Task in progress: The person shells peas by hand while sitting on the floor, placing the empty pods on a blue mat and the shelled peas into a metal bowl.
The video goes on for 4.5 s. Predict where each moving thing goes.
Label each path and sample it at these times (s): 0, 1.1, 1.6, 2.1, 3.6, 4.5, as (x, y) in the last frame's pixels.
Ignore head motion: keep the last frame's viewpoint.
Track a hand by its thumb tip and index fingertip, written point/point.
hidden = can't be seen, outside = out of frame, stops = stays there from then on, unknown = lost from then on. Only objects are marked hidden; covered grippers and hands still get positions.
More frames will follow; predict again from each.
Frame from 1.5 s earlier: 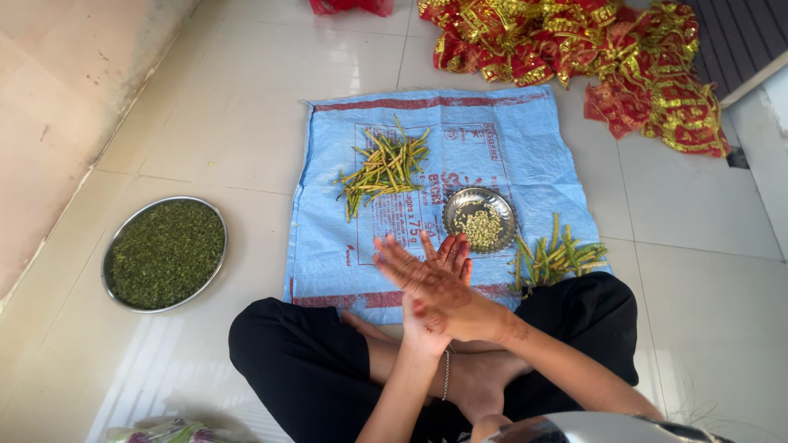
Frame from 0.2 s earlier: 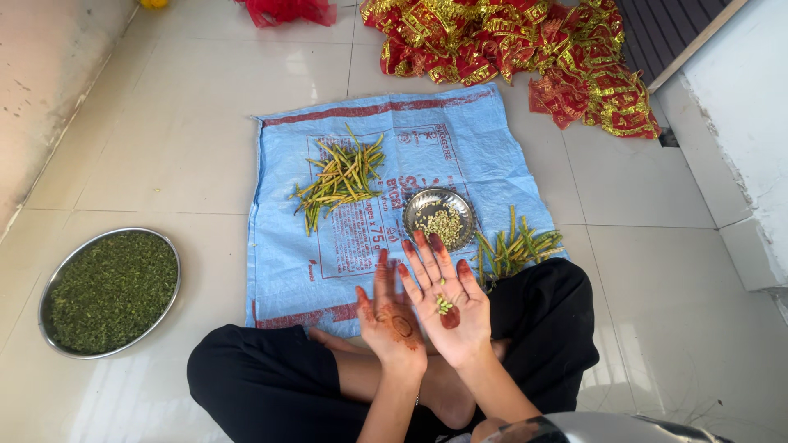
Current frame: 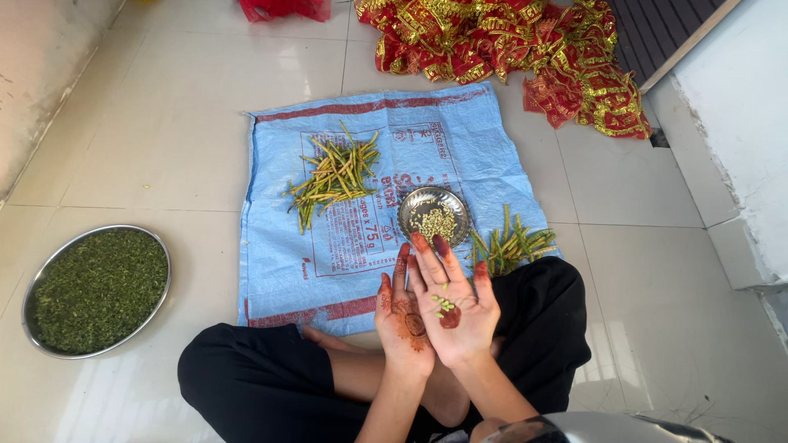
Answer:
left hand: (383, 281)/(407, 250) (426, 254)/(436, 241) (384, 252)/(386, 241) (380, 251)/(382, 239) (374, 235)/(374, 222) (566, 237)/(543, 207)
right hand: (484, 263)/(437, 238) (428, 264)/(424, 268) (444, 218)/(442, 225) (438, 213)/(441, 209) (454, 210)/(454, 200) (672, 235)/(616, 197)

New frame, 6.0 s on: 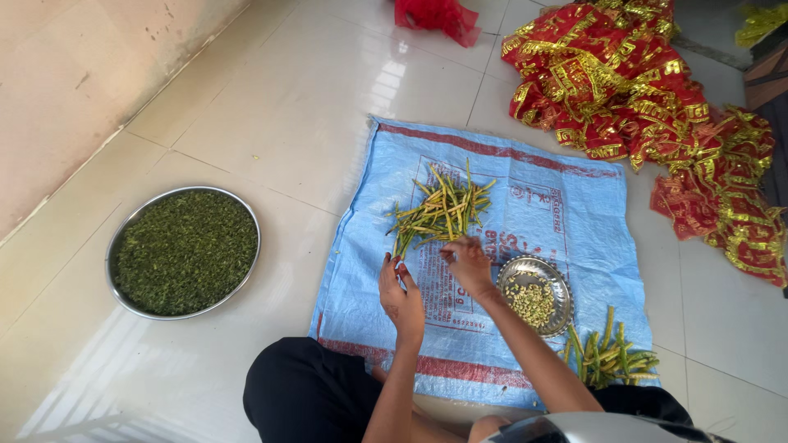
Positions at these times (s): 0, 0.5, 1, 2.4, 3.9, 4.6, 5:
yellow-green pea pod: hidden hidden hidden (496, 332) (523, 351) (518, 356) (517, 367)
left hand: (402, 267)/(398, 258) (406, 266)/(402, 258) (415, 277)/(413, 267) outside outside (506, 357)/(506, 342) (511, 369)/(508, 359)
right hand: (446, 254)/(446, 250) (445, 248)/(442, 235) (442, 243)/(437, 232) (490, 338)/(492, 327) (527, 354)/(521, 346) (517, 368)/(520, 354) (520, 378)/(524, 367)

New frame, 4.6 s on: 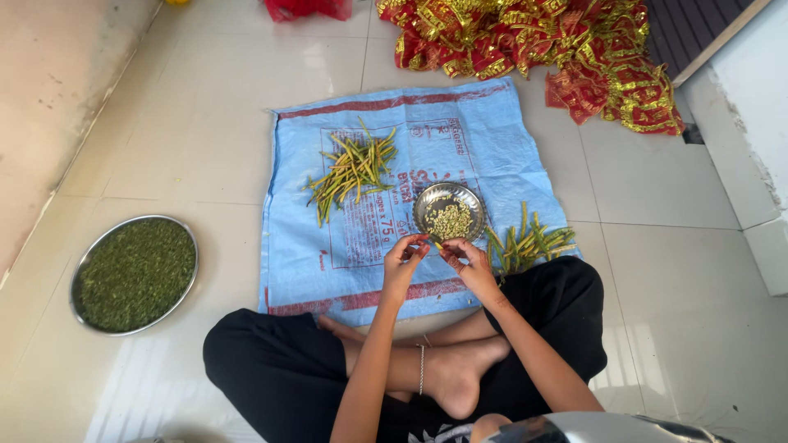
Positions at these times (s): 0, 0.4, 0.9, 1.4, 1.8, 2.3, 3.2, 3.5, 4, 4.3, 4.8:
yellow-green pea pod: (438, 247) (436, 254) (436, 254) hidden hidden hidden (473, 246) (475, 245) (451, 263) (446, 268) (445, 271)
left hand: (426, 249)/(425, 239) (432, 257)/(427, 250) (428, 264)/(431, 253) (432, 270)/(430, 267) (434, 266)/(434, 260) (434, 263)/(435, 258) (455, 279)/(454, 275) (456, 286)/(458, 276) (438, 259)/(439, 252) (439, 259)/(440, 256) (438, 260)/(438, 259)
right hand: (442, 257)/(443, 246) (442, 263)/(441, 252) (448, 262)/(443, 252) (451, 269)/(438, 256) (450, 269)/(439, 260) (448, 269)/(437, 259) (481, 243)/(481, 233) (482, 246)/(481, 232) (454, 255)/(451, 247) (449, 261)/(448, 255) (446, 259)/(444, 257)

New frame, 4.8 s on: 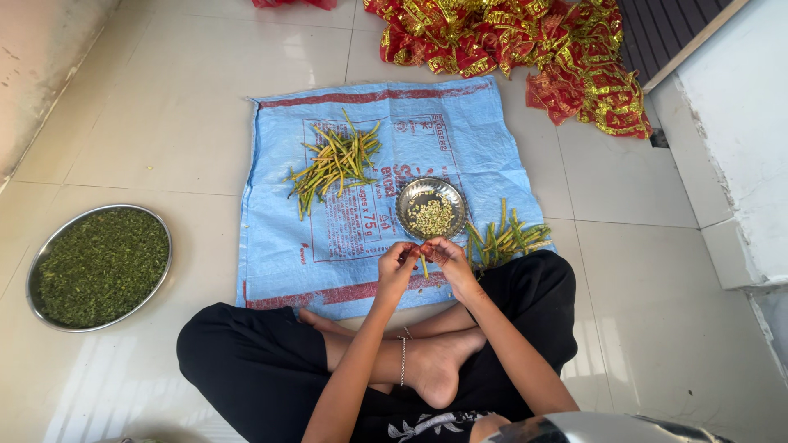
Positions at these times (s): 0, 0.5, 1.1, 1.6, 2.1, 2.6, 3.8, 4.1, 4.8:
yellow-green pea pod: (425, 262) (419, 260) (424, 260) (422, 254) (424, 252) (415, 247) (424, 245) stops

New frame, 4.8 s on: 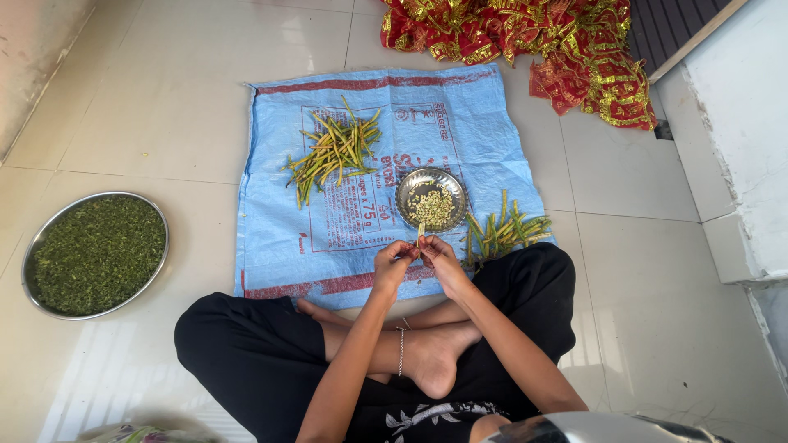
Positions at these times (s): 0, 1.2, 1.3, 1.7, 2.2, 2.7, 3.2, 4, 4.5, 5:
yellow-green pea pod: (420, 235) (416, 232) (416, 232) (414, 229) (413, 228) (411, 229) (404, 229) (397, 228) (414, 228) (492, 226)
left hand: (416, 253)/(416, 253) (412, 242)/(414, 246) (411, 242)/(413, 245) (411, 241)/(413, 244) (407, 240)/(409, 242) (399, 244)/(401, 242) (402, 241)/(402, 244) (400, 239)/(399, 241) (416, 246)/(411, 246) (407, 234)/(405, 234)
right hand: (421, 240)/(419, 251) (422, 242)/(419, 244) (423, 244)/(420, 242) (448, 202)/(434, 200) (429, 223)/(427, 225) (408, 245)/(409, 245) (413, 245)/(411, 235) (431, 219)/(435, 208) (418, 239)/(418, 234) (480, 227)/(502, 218)

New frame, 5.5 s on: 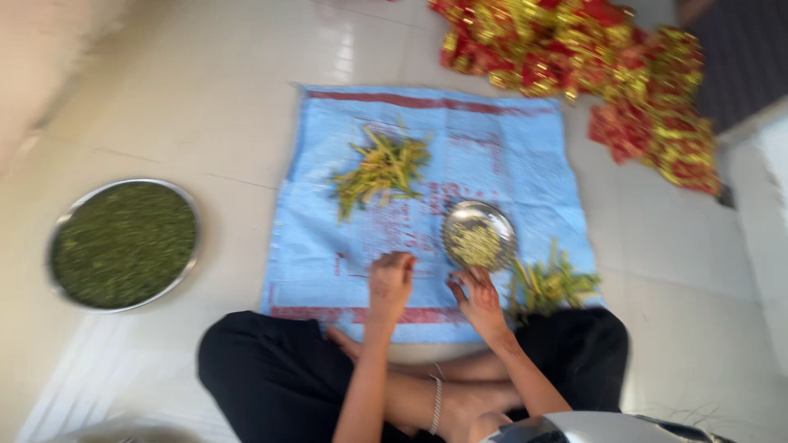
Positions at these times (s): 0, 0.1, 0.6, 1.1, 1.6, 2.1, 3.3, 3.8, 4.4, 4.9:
yellow-green pea pod: hidden hidden hidden (369, 202) (454, 279) (470, 312) (494, 306) (474, 315) (471, 322) (467, 316)
left hand: (411, 266)/(412, 261) (403, 256)/(402, 253) (373, 235)/(372, 230) (365, 234)/(351, 225) (448, 293)/(450, 284) (465, 322)/(469, 317) (473, 323)/(466, 299) (464, 299)/(463, 296) stops
right hand: (453, 286)/(456, 277) (433, 288)/(429, 279) (365, 195)/(354, 185) (383, 216)/(385, 205) (467, 288)/(458, 275) (472, 312)/(469, 302) (497, 294)/(494, 296) (471, 301)/(471, 301) (470, 302)/(470, 301) (471, 300)/(467, 292)

